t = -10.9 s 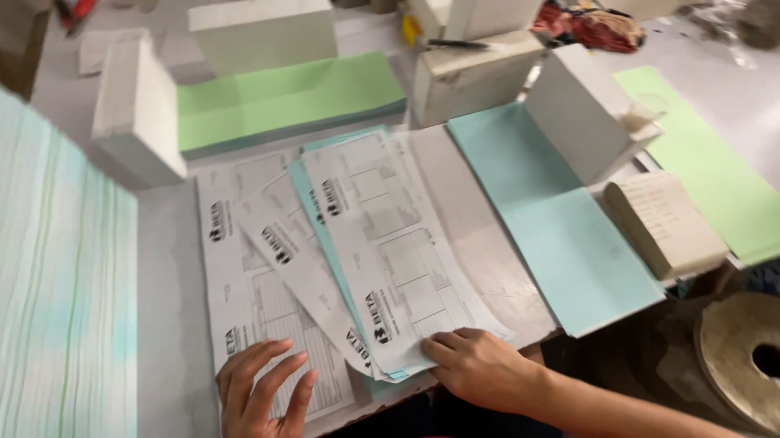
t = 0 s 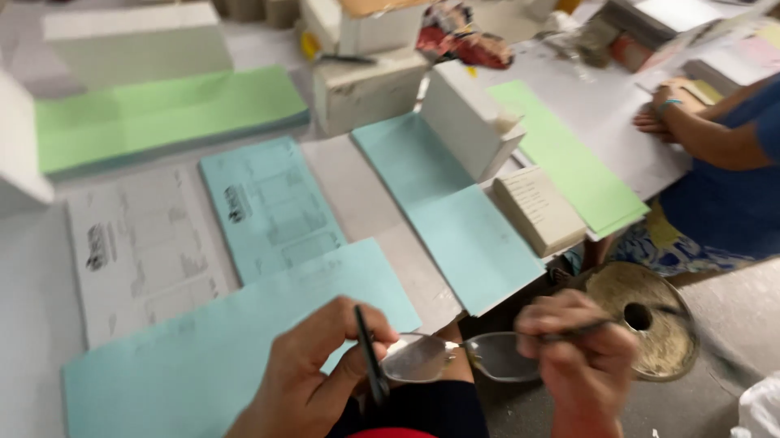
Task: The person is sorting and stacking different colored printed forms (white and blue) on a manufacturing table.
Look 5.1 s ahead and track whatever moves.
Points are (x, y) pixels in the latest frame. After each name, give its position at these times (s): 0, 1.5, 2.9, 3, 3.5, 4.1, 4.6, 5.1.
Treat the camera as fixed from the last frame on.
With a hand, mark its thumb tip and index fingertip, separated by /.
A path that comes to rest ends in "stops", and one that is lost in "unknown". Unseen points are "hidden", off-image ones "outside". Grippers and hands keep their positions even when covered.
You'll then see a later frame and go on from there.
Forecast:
thin bunch of white and blue printed forms: (232, 347) (232, 347) (356, 341) (356, 347) (285, 360) (439, 275) (490, 220) (473, 213)
stack of collated forms with plain blue backs: (445, 209) (445, 209) (445, 209) (445, 209) (445, 209) (445, 209) (445, 209) (466, 202)
right hand: (536, 339)/(526, 321) (475, 336)/(466, 310) (498, 331)/(479, 313) (511, 333)/(493, 318) (440, 316)/(434, 297) (563, 348)/(554, 343) (548, 291)/(542, 288) (532, 275)/(575, 263)

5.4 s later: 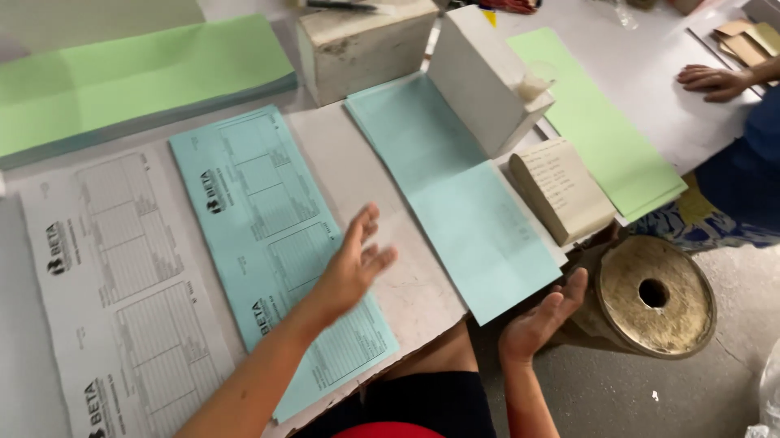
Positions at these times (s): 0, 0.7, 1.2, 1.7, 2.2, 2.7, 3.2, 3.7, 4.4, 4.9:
stack of collated forms with plain blue backs: (454, 198) (487, 186) (480, 193) (496, 196) (507, 212) (450, 276) (381, 311) (501, 239) (537, 231) (533, 219)
left hand: (394, 248)/(371, 205) (402, 136)/(362, 118) (392, 134)/(357, 115) (382, 161)/(362, 145) (448, 294)/(458, 301) (290, 274)/(342, 276) (288, 309)/(254, 271) (290, 193)/(297, 181) (376, 172)/(371, 150) (383, 162)/(377, 131)
right hand: (558, 294)/(583, 271) (573, 277)/(580, 249) (551, 282)/(559, 274) (513, 284)/(536, 257) (528, 288)/(544, 257) (589, 336)/(579, 296) (462, 307)/(482, 268) (614, 302)/(625, 283) (588, 298)/(604, 284) (590, 300)/(602, 299)

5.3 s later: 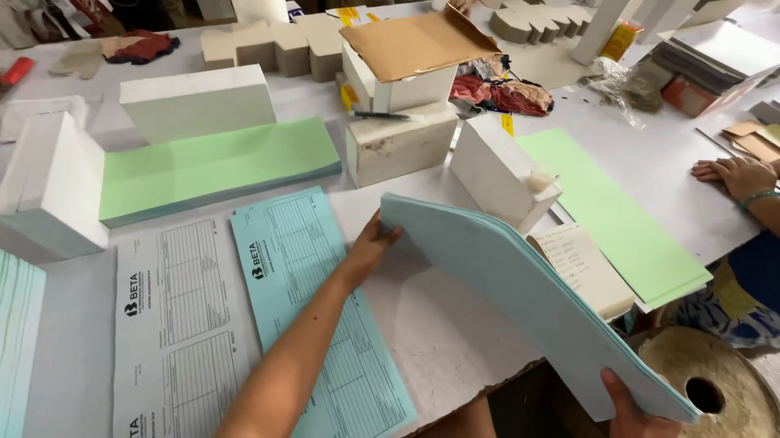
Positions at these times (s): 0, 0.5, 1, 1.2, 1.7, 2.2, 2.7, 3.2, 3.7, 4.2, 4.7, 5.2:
stack of collated forms with plain blue backs: (524, 292) (523, 309) (482, 295) (494, 321) (506, 274) (506, 264) (509, 297) (515, 286) (496, 300) (493, 297) stops
left hand: (401, 226)/(393, 201) (398, 233)/(391, 225) (407, 217)/(405, 211) (389, 233)/(386, 236) (386, 222)/(387, 199) (387, 221)/(390, 196) (389, 237)/(393, 207) (385, 232)/(389, 205) (392, 238)/(392, 212) (399, 235)/(394, 197) (401, 233)/(393, 205) (394, 223)/(387, 211)
right hand: (610, 371)/(624, 365) (609, 379)/(626, 368) (559, 343)/(585, 316) (605, 372)/(613, 350) (596, 359)/(620, 351) (594, 352)/(617, 351) (604, 377)/(631, 369) (609, 370)/(635, 371) (601, 368)/(662, 350) (616, 363)/(685, 348) (628, 362)/(690, 345) (634, 374)/(651, 361)

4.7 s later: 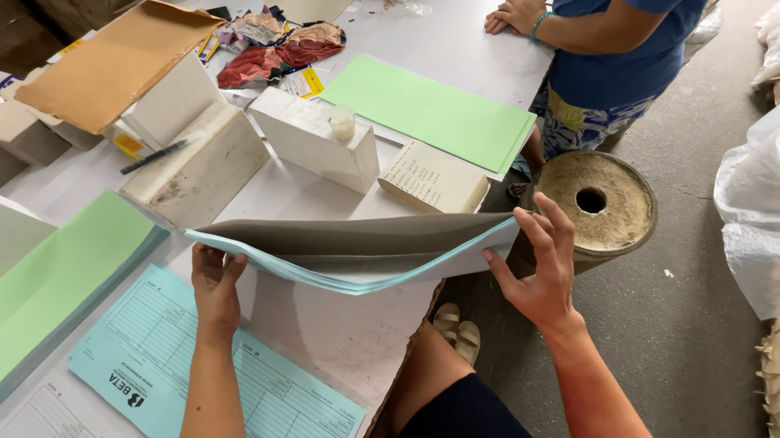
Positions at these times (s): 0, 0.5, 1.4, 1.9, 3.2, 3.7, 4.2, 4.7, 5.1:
stack of collated forms with plain blue backs: (356, 258) (366, 252) (388, 243) (385, 237) (386, 244) (386, 270) (398, 264) (401, 257) (371, 235)
left hand: (246, 255)/(222, 232) (239, 247)/(226, 239) (239, 263)/(228, 240) (245, 257)/(234, 245) (222, 246)/(210, 217) (242, 265)/(234, 241) (267, 264)/(252, 241) (286, 205)/(263, 177) (273, 265)/(250, 239)
right hand: (487, 250)/(512, 212) (502, 251)/(509, 232) (493, 255)/(503, 247) (495, 260)/(501, 245) (506, 282)/(507, 266) (496, 275)/(497, 259) (494, 274)/(499, 254) (468, 291)/(474, 272) (441, 250)/(440, 248)

